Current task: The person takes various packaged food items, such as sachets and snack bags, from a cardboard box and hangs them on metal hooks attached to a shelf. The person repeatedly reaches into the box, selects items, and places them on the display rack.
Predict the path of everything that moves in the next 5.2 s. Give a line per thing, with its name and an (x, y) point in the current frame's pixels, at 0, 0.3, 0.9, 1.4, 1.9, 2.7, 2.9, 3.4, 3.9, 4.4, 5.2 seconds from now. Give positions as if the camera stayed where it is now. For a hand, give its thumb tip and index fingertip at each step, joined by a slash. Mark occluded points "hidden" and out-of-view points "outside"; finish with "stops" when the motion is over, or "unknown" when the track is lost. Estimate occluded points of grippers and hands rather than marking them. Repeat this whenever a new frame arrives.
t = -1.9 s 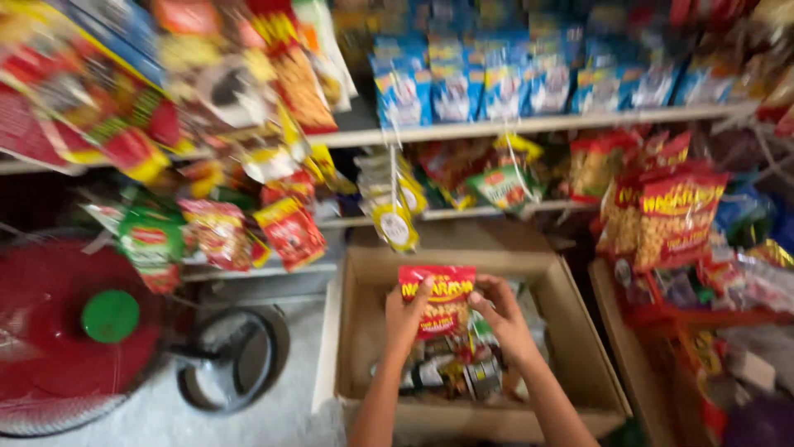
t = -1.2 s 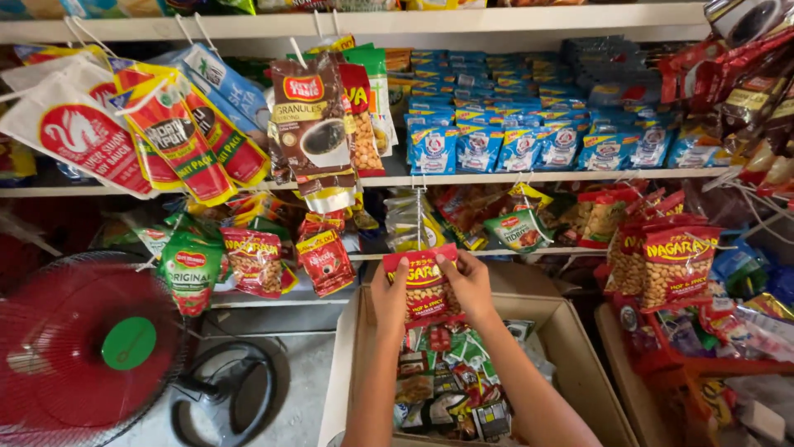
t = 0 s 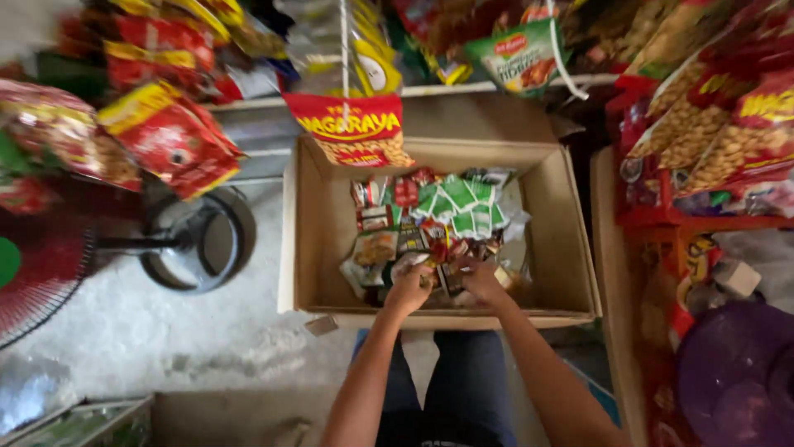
green and white curry mix packet: (375, 248) (375, 248) (375, 248) (373, 256) (409, 280) (621, 209) (612, 204) (595, 166) (573, 87) stops
red and yellow Datu Puti soy sauce pouch: hidden (439, 249) (439, 249) (439, 249) (439, 249) (439, 249) (439, 249) (439, 249) (439, 249) (439, 249) (442, 268)
left hand: (431, 279)/(431, 269) (405, 287)/(409, 273) (396, 281)/(392, 255) (401, 290)/(377, 268) (398, 282)/(403, 274) (583, 265)/(563, 202) (574, 264)/(571, 213) (567, 229)/(569, 188) (495, 241)/(489, 209) (463, 290)/(458, 279) (441, 278)/(417, 270)
right hand: (460, 280)/(453, 263) (431, 292)/(426, 261) (402, 285)/(394, 279) (397, 291)/(380, 272) (450, 326)/(430, 303) (662, 267)/(738, 225) (653, 256)/(711, 215) (641, 218)/(695, 172) (567, 217)/(585, 179) (487, 300)/(482, 275) (452, 314)/(445, 287)

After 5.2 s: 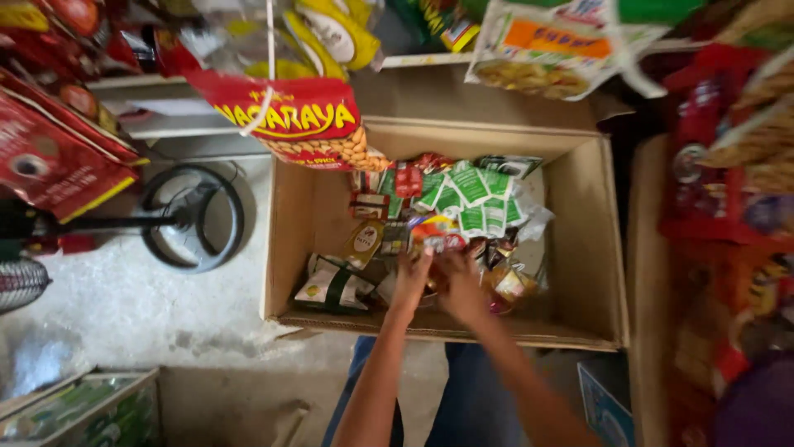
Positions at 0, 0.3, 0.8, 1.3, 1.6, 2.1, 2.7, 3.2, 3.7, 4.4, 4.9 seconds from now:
red and yellow Datu Puti soy sauce pouch: (434, 241) (437, 252) (552, 263) (605, 240) (600, 193) (584, 40) (562, 70) stops
small red Nescafe sachet: hidden hidden hidden hidden hidden hidden hidden hidden (441, 259) (582, 287) (750, 283)
left hand: (432, 251)/(410, 242) (446, 244)/(432, 233) (579, 270)/(550, 221) (637, 231)/(587, 155) (612, 190)/(572, 134) (574, 173)/(526, 110) (455, 269)/(452, 257) (440, 289)/(440, 277) (435, 278)/(424, 260) (523, 295)/(561, 267) (643, 348)/(672, 278)
right hand: (440, 289)/(434, 260) (461, 301)/(452, 286) (584, 252)/(567, 228) (642, 193)/(608, 155) (631, 148)/(587, 133) (612, 39)/(608, 36) (476, 279)/(469, 266) (472, 271)/(455, 259) (469, 274)/(469, 270) (545, 304)/(567, 261) (720, 282)/outside

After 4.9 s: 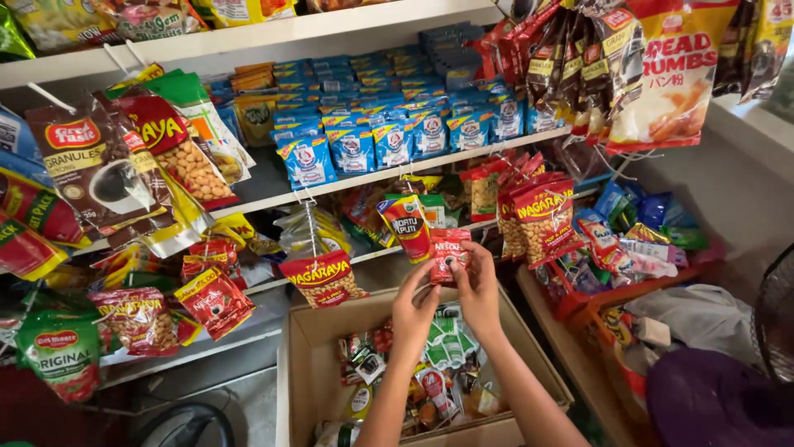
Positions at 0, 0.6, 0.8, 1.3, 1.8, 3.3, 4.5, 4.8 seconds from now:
small red Nescafe sachet: (449, 255) (433, 247) (428, 248) (411, 215) (429, 204) stops
small brown coffee sachet: hidden hidden hidden hidden (420, 403) (438, 320) (435, 228) (437, 231)
left hand: (440, 288)/(432, 261) (427, 279)/(421, 253) (422, 278)/(415, 253) (420, 292)/(411, 272) (411, 416)/(411, 416) (434, 314)/(419, 300) (441, 297)/(431, 265) (416, 351)/(405, 326)
right hand: (455, 264)/(464, 244) (443, 252)/(446, 232) (437, 253)/(438, 230) (421, 242)/(422, 205) (434, 412)/(425, 393) (460, 319)/(467, 298) (446, 233)/(463, 224) (456, 283)/(470, 276)

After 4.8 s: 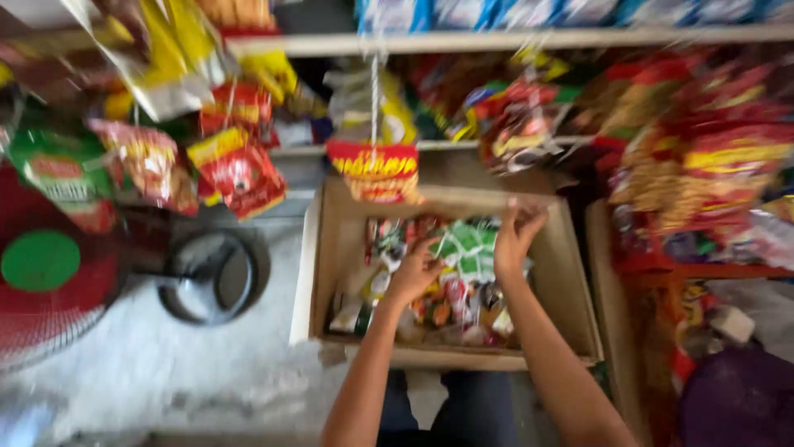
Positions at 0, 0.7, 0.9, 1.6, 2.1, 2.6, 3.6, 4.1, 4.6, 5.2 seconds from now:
yellow patis fish sauce pouch: (367, 274) (367, 274) (367, 274) (383, 283) (448, 300) (547, 238) (564, 203) (583, 173) (618, 190) (618, 190)
left hand: (444, 263)/(439, 235) (402, 309)/(401, 299) (401, 316)/(397, 302) (373, 294)/(388, 297) (441, 275)/(453, 275) (534, 221)/(542, 209) (534, 146)/(529, 152) (535, 156)/(523, 130) (710, 244)/(719, 221) (753, 107)/(749, 109)
right hand: (511, 203)/(530, 199) (415, 288)/(411, 277) (400, 283)/(382, 271) (396, 296)/(381, 279) (462, 296)/(478, 274) (569, 209)/(554, 213) (575, 151)/(562, 176) (588, 164)/(597, 153) (745, 241)/(767, 226) outside

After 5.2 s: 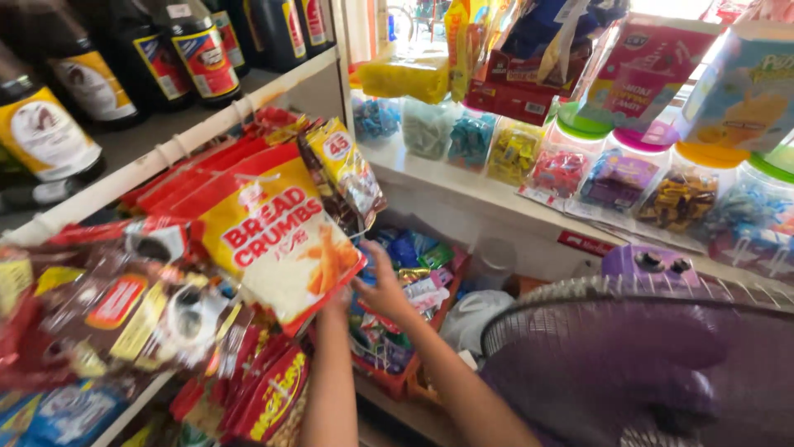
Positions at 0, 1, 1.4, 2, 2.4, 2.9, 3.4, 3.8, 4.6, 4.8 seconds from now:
bunch of white wire hooks: hidden (357, 299) (369, 354) outside outside outside outside outside outside outside
left hand: (322, 273)/(329, 266) (343, 267)/(354, 276) (373, 346)/(381, 346) outside outside outside outside outside outside outside
right hand: (350, 279)/(363, 243) (370, 288)/(370, 284) (393, 406)/(396, 388) outside outside outside outside outside outside outside

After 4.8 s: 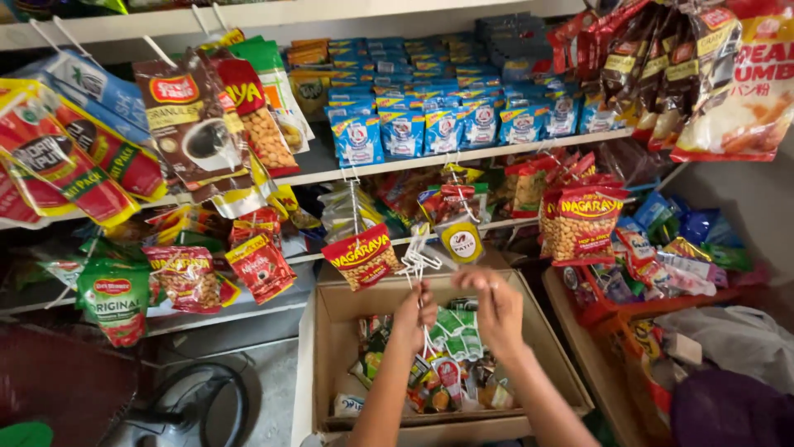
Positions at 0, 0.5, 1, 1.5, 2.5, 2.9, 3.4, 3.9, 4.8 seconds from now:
bunch of white wire hooks: (419, 283) (405, 296) (404, 301) (399, 299) (391, 312) (403, 309) (402, 310) (397, 309) (396, 343)
white wire hook: (453, 263) (408, 187) (406, 195) stops
white wire hook: hidden hidden hidden hidden (422, 286) (418, 305) (411, 262) (398, 179) (412, 198)
left hand: (415, 281)/(426, 287) (401, 290)/(415, 292) (406, 298)/(414, 293) (406, 302)/(412, 289) (395, 300)/(408, 293) (413, 300)/(421, 295) (398, 293)/(414, 289) (393, 292)/(410, 289) (405, 342)/(408, 334)
right hand: (478, 278)/(465, 282) (413, 201)/(409, 199) (432, 255)/(430, 228) (420, 347)/(420, 321) (456, 318)/(447, 301) (445, 336)/(431, 315) (441, 291)/(432, 289) (395, 193)/(390, 188) (429, 358)/(425, 357)

